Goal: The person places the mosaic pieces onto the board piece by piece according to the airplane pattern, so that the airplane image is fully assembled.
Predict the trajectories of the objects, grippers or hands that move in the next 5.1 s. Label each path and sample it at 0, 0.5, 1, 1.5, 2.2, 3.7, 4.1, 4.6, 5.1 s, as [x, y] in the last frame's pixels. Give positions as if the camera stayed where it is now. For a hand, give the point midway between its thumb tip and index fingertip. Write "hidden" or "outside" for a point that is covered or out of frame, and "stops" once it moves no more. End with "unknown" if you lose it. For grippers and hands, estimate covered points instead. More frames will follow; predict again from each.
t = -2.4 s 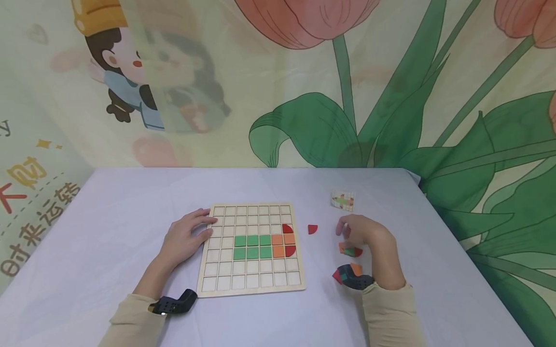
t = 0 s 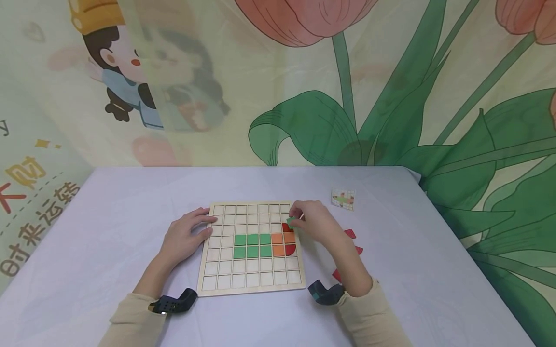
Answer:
green square tile: [290, 222] [274, 221] [264, 229] [259, 233] hidden [234, 243] [229, 249] [227, 256] [227, 251]
right hand: [289, 223] [269, 222] [259, 231] [254, 236] [251, 240] [233, 243] [229, 248] stops

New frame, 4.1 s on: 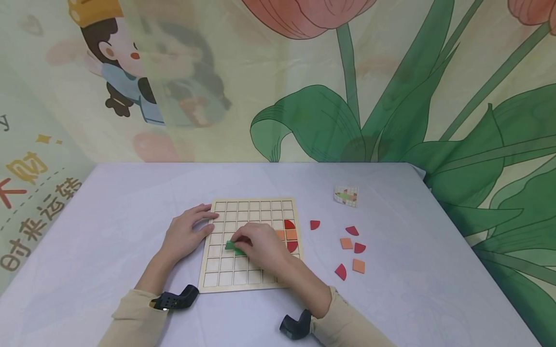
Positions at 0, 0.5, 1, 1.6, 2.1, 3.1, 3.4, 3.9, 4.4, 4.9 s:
right hand: [230, 246] [228, 250] [227, 246] [225, 247] [226, 248] [227, 254] [231, 248] [297, 206] [312, 218] [303, 210]

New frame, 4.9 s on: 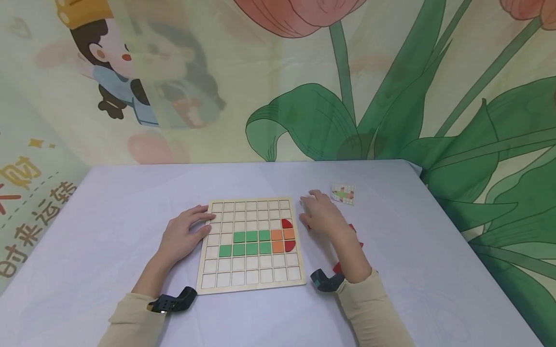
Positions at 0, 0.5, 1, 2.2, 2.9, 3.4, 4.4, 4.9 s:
red quarter-circle tile: [312, 223] [312, 223] [312, 223] [302, 211] [271, 212] [255, 222] [226, 235] [227, 239]
right hand: [300, 209] [300, 216] [314, 218] [296, 215] [266, 214] [250, 223] [225, 233] [223, 235]

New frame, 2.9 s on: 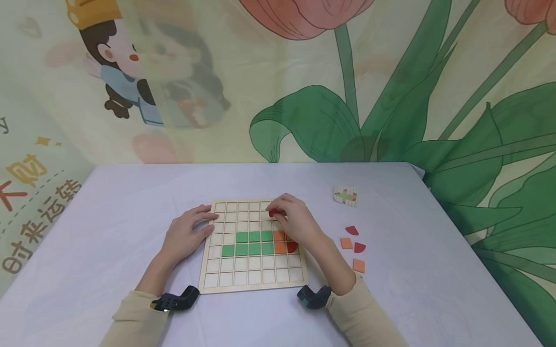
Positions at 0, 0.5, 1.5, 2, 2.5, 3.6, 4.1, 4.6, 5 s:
red quarter-circle tile: [275, 212] [258, 223] [229, 235] stops
right hand: [269, 214] [253, 223] [228, 233] [226, 235] [226, 236] [228, 243] [262, 212] [332, 201] [347, 217]

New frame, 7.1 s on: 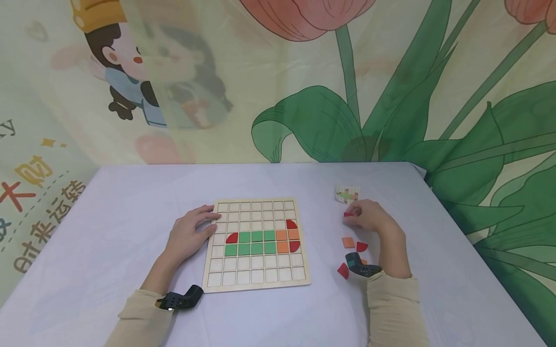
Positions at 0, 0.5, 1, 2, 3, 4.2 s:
red quarter-circle tile: [349, 214] [332, 203] [319, 207] [294, 215] [267, 226] [246, 242]
right hand: [344, 219] [329, 207] [316, 210] [288, 220] [261, 231] [237, 248]

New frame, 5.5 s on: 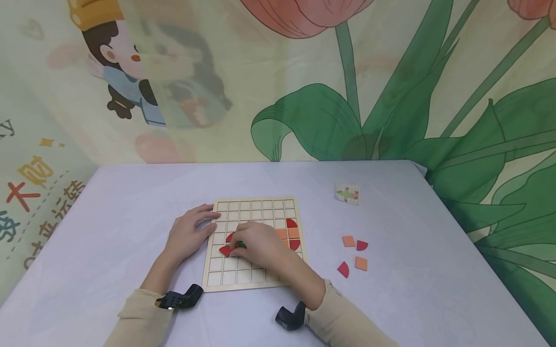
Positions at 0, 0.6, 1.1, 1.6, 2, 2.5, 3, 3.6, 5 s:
right hand: [228, 255] [222, 253] [221, 249] [219, 251] [219, 251] [215, 250] [215, 250] [215, 248] [214, 253]

